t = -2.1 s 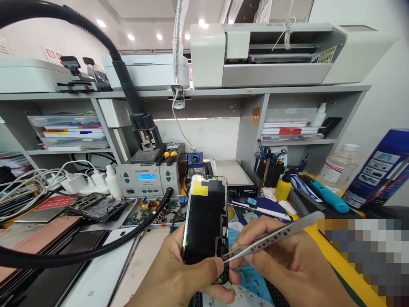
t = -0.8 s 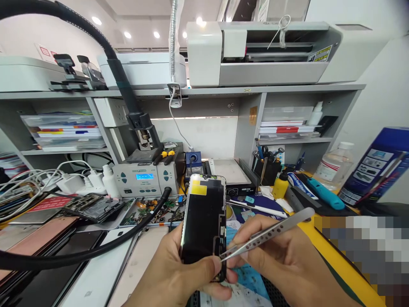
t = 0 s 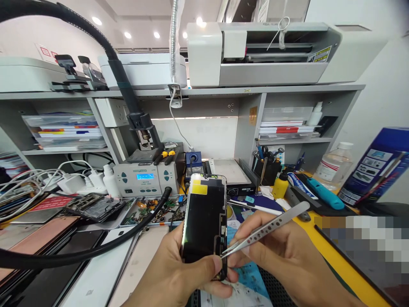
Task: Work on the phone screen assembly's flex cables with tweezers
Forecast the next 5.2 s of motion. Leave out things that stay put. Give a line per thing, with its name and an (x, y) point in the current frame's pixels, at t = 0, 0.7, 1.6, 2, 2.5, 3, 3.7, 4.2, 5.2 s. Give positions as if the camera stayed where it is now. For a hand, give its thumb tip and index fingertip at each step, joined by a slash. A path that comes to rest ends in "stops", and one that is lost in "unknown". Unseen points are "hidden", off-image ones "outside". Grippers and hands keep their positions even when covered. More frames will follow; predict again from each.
perforated metal tweezers: (266, 230) (266, 232) (262, 230) (260, 230) (262, 229) (268, 232) (273, 235) (268, 232) (266, 232)
left hand: (235, 256)/(228, 227) (235, 256)/(226, 222) (244, 267)/(231, 247) (245, 267)/(231, 247) (242, 262)/(226, 245) (240, 270)/(227, 257) (231, 267)/(221, 257) (231, 268)/(224, 259) (232, 273)/(225, 262)

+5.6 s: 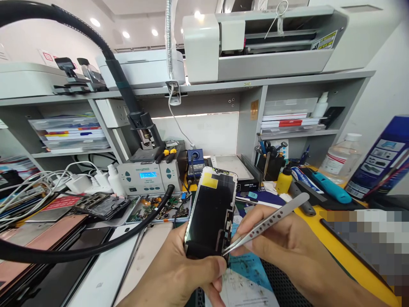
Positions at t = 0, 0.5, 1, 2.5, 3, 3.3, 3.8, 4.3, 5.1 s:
black phone screen assembly: (210, 219) (210, 219) (210, 220) (211, 220) (210, 220) (211, 221) (209, 216) (209, 216) (236, 250)
perforated metal tweezers: (267, 224) (267, 224) (266, 226) (265, 226) (265, 226) (264, 224) (266, 217) (268, 217) (287, 194)
left hand: (234, 268)/(227, 255) (234, 261)/(227, 250) (235, 263)/(228, 254) (235, 265)/(228, 255) (235, 265)/(228, 252) (238, 264)/(230, 251) (236, 259)/(228, 251) (232, 262)/(225, 245) (266, 283)/(252, 280)
right hand: (240, 232)/(243, 237) (242, 235)/(243, 240) (239, 238)/(242, 244) (238, 237)/(242, 244) (239, 237)/(241, 243) (238, 236)/(242, 238) (247, 228)/(247, 228) (248, 229)/(248, 231) (273, 200)/(273, 199)

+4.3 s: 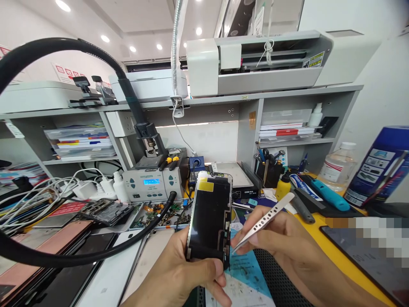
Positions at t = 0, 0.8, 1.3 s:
black phone screen assembly: (210, 222) (235, 254) (236, 258)
perforated metal tweezers: (263, 223) (281, 201) (280, 199)
left hand: (231, 266)/(225, 250) (262, 286)/(250, 285) (266, 294)/(241, 300)
right hand: (246, 234)/(246, 236) (269, 207)/(268, 206) (256, 196)/(260, 206)

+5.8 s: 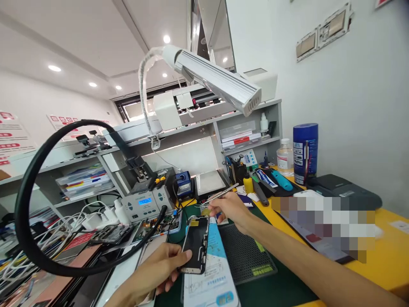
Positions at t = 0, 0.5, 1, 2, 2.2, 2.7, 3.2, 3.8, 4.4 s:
black phone screen assembly: (196, 243) (188, 208) (181, 212) (177, 213) stops
perforated metal tweezers: (219, 195) (219, 186) (209, 194) (203, 202) stops
left hand: (195, 247)/(181, 265) (189, 224)/(190, 215) (189, 224)/(187, 205) (186, 223)/(187, 211) (190, 224)/(189, 213) (192, 223)/(190, 213) (192, 222)/(191, 215) (192, 223)/(191, 216) (188, 221)/(190, 215)
right hand: (207, 198)/(207, 200) (211, 187)/(209, 190) (203, 202)/(201, 203) (197, 213)/(201, 211) (196, 216)/(199, 212) (195, 214)/(198, 214) (195, 215)/(198, 213) (194, 217)/(198, 214) (195, 212)/(198, 212)

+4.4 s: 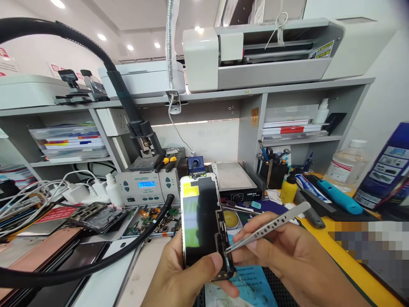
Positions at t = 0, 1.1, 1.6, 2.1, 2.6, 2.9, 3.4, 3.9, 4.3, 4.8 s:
black phone screen assembly: (203, 227) (202, 226) (197, 220) (191, 214) (191, 216) (197, 219) (203, 223) (210, 227) (210, 227) (213, 229)
perforated metal tweezers: (268, 228) (282, 220) (289, 209) (287, 209) (268, 230) (261, 244) (263, 244) (267, 245) stops
left hand: (229, 250)/(225, 231) (221, 239)/(221, 226) (215, 233)/(211, 220) (210, 228)/(199, 215) (208, 227)/(198, 212) (214, 231)/(208, 218) unknown
right hand: (243, 235)/(244, 234) (250, 218)/(248, 231) (269, 210)/(266, 218) (261, 203)/(255, 208) (272, 231)/(255, 223) (268, 231)/(247, 221) (243, 243)/(239, 243) (244, 240)/(238, 245) (248, 255)/(237, 255) (244, 242)/(243, 249)

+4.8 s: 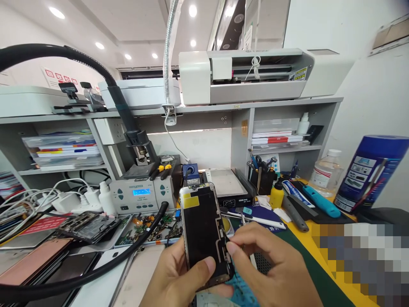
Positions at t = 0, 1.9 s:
right hand: (232, 244)/(230, 251) (239, 252)/(233, 248)

